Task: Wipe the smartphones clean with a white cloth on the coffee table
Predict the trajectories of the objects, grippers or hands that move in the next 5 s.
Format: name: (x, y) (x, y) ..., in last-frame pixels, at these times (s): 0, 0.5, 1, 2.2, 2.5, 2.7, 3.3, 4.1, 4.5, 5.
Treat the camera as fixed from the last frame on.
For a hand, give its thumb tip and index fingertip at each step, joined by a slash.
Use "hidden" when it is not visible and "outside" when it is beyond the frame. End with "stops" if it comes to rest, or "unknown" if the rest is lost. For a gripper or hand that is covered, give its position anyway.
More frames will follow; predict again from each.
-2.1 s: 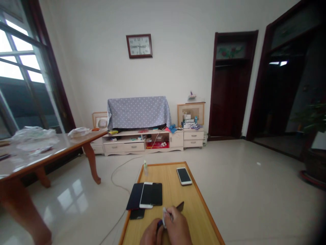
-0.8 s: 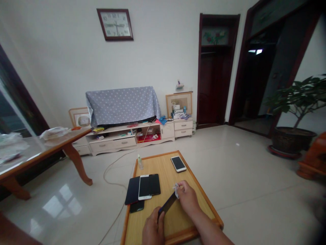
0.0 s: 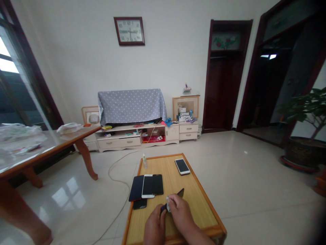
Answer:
small white cloth: (168, 203) (177, 197) (181, 193) (178, 191) (175, 194) (178, 190) (175, 192) (162, 207) (171, 200) (170, 199)
right hand: (170, 199)/(167, 202) (178, 195)/(174, 193) (183, 199)/(177, 189) (180, 193)/(176, 197) (177, 191)/(174, 192) (181, 187)/(179, 191) (176, 192)/(174, 196) (165, 206)/(164, 207) (171, 199)/(170, 200) (171, 200)/(169, 201)

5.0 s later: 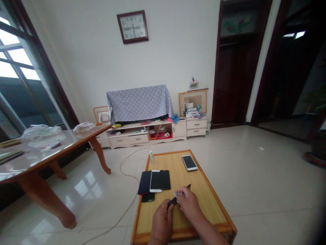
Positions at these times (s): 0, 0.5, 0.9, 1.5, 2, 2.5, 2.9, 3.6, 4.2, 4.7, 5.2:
small white cloth: (176, 195) (187, 186) (169, 201) (175, 197) (171, 200) (171, 199) (171, 198) (172, 198) (179, 190) (190, 185) (181, 181)
right hand: (177, 195)/(175, 196) (187, 184)/(186, 186) (170, 200)/(169, 202) (175, 196)/(172, 198) (173, 199)/(170, 202) (174, 196)/(171, 199) (172, 198)/(170, 202) (173, 196)/(171, 199) (179, 190)/(178, 191) (189, 184)/(188, 185) (184, 182)/(179, 179)

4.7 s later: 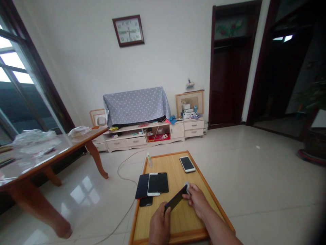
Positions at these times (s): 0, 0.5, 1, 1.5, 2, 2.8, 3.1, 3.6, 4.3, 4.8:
black smartphone: (176, 199) (172, 199) (168, 207) (167, 209) (167, 208) (167, 206) (167, 207) (169, 203) (166, 208) (170, 203)
small white cloth: (187, 187) (178, 184) (165, 194) (164, 194) (164, 193) (165, 191) (164, 192) (170, 187) (164, 192) (172, 186)
right hand: (187, 186)/(185, 187) (181, 184)/(176, 181) (167, 198)/(161, 199) (167, 196)/(162, 196) (169, 193)/(166, 196) (170, 193)/(167, 196) (170, 193)/(167, 196) (172, 190)/(169, 193) (170, 194)/(167, 197) (173, 190)/(170, 193)

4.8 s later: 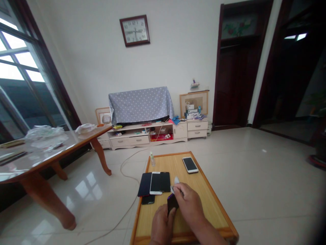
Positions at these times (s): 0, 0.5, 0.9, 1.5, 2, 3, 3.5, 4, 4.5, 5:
small white cloth: (175, 185) (178, 184) (178, 184) (172, 188) (178, 184) (175, 198) (177, 199) stops
left hand: (173, 210)/(175, 210) (174, 209)/(175, 209) (173, 210)/(175, 210) (173, 211)/(175, 210) (174, 209)/(175, 209) (176, 210)/(173, 205) (173, 211)/(167, 199) (174, 211)/(172, 212) stops
right hand: (176, 189)/(173, 193) (177, 189)/(175, 193) (177, 190)/(175, 194) (175, 191)/(173, 195) (178, 186)/(175, 191) (177, 199)/(173, 200) (180, 201)/(176, 201) (180, 202)/(175, 204) (180, 203)/(175, 203) (180, 200)/(175, 200)

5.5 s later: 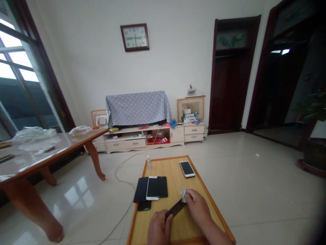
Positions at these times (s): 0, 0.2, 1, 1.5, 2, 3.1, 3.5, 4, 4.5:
small white cloth: (183, 195) (173, 206) (180, 198) (180, 199) (170, 210) (169, 209) (181, 197) (186, 195) (186, 194)
right hand: (187, 194)/(185, 198) (176, 205)/(175, 209) (180, 201)/(178, 203) (182, 196)/(182, 200) (172, 208)/(171, 212) (173, 206)/(172, 210) (181, 196)/(180, 201) (185, 192)/(184, 197) (185, 191)/(184, 197)

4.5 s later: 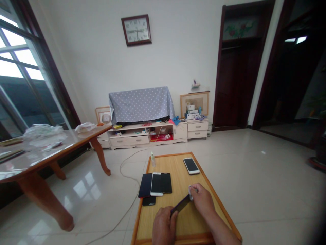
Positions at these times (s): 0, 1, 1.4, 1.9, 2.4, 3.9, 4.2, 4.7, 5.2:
black smartphone: (181, 203) (181, 203) (179, 202) (180, 205) (183, 209) stops
small white cloth: (191, 191) (191, 189) (188, 189) (190, 191) (192, 194) (194, 193) (192, 195) (182, 207) (179, 209)
left hand: (175, 212)/(176, 214) (175, 211)/(176, 214) (173, 209)/(174, 212) (171, 208)/(168, 200) (183, 227)/(172, 201) (184, 226)/(177, 209) (184, 225)/(177, 207) (183, 225)/(176, 205) (177, 216)/(179, 214)
right hand: (190, 188)/(189, 194) (192, 183)/(190, 190) (189, 188)/(187, 190) (191, 189)/(190, 195) (190, 190)/(192, 195) (197, 195)/(194, 193) (196, 197)/(193, 199) (186, 210)/(184, 208) (180, 208)/(179, 205)

